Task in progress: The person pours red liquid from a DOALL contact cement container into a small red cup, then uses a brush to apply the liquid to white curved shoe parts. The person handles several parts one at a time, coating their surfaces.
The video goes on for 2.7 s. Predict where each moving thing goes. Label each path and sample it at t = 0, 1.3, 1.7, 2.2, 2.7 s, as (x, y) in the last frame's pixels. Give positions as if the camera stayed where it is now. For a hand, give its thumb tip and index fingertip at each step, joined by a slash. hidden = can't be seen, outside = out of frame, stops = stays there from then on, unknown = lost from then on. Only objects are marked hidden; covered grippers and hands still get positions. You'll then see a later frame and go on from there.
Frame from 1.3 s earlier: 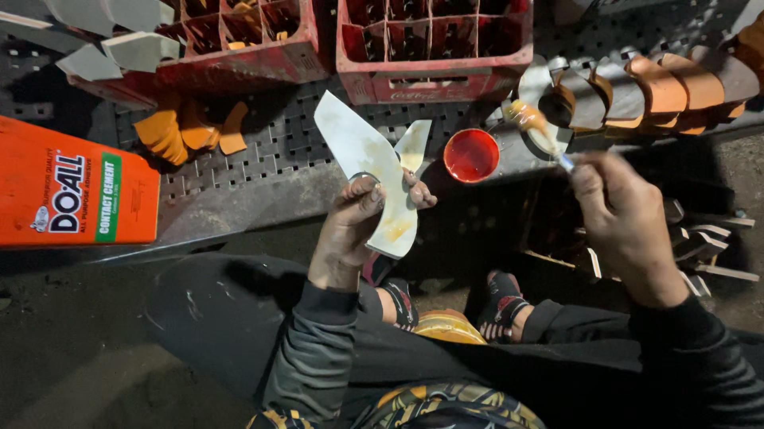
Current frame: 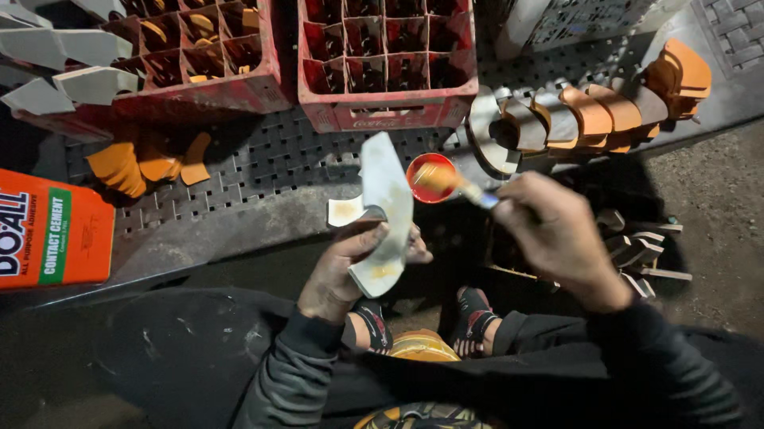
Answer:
white curved shoe part: (394, 214) (416, 224) (416, 224) (418, 226) (421, 230)
small glue brush: (482, 198) (458, 203) (469, 198) (466, 202) (491, 167)
left hand: (380, 227)/(409, 223) (397, 238)/(427, 243) (398, 241)/(427, 246) (402, 248)/(429, 253) (402, 250)/(432, 257)
right hand: (501, 204)/(504, 195) (473, 215)/(481, 201) (476, 212)/(484, 201) (478, 215)/(486, 202) (501, 180)/(510, 172)

